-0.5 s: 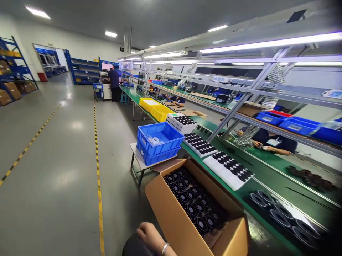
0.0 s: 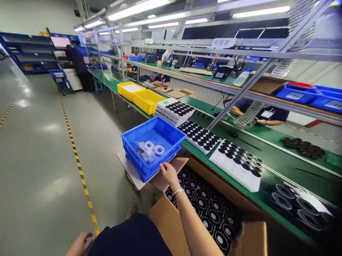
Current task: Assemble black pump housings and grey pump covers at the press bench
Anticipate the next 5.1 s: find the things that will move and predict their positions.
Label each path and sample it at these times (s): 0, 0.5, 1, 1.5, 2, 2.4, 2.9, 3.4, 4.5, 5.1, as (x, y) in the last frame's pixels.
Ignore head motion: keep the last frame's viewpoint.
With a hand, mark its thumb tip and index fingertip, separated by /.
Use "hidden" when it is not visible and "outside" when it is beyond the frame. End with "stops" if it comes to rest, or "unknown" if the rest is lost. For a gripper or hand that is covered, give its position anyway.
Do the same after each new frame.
bundle of white plastic rings: (149, 154) (146, 150) (148, 139) (139, 190) outside hidden hidden hidden hidden hidden
left hand: (92, 238)/(92, 237) (98, 181)/(98, 182) (128, 120)/(135, 118) (140, 196)/(146, 197) outside unknown
right hand: (159, 164)/(158, 169) (145, 149)/(148, 149) (152, 140)/(154, 140) (142, 193)/(148, 186) outside unknown

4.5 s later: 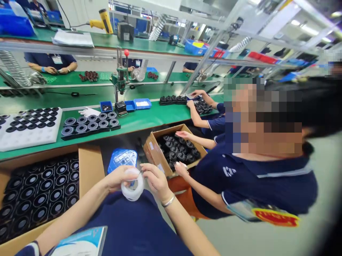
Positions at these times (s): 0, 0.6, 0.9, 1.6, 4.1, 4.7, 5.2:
bundle of white plastic rings: (132, 184) (120, 143) (127, 139) (141, 137) (116, 128) (133, 107) (133, 107)
left hand: (139, 175)/(137, 179) (123, 139)/(123, 136) (131, 134)/(132, 132) (148, 132)/(149, 130) (111, 122)/(112, 118) (134, 101)/(133, 101) (139, 100)/(137, 100)
right hand: (147, 175)/(142, 179) (129, 134)/(126, 135) (137, 128)/(133, 128) (154, 126)/(153, 130) (144, 105)/(143, 109) unknown

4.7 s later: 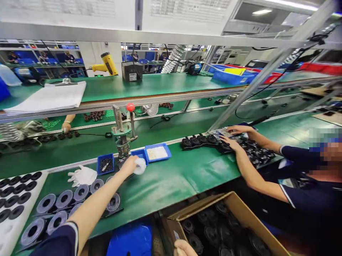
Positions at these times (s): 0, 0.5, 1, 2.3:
left hand: (139, 164)/(138, 162) (148, 155)/(145, 152) (152, 203)/(158, 220) outside

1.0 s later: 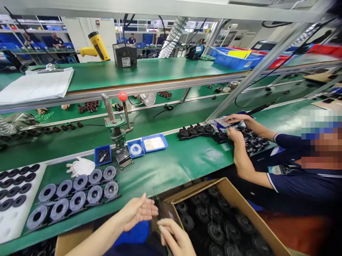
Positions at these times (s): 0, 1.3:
left hand: (147, 190)/(152, 204) outside

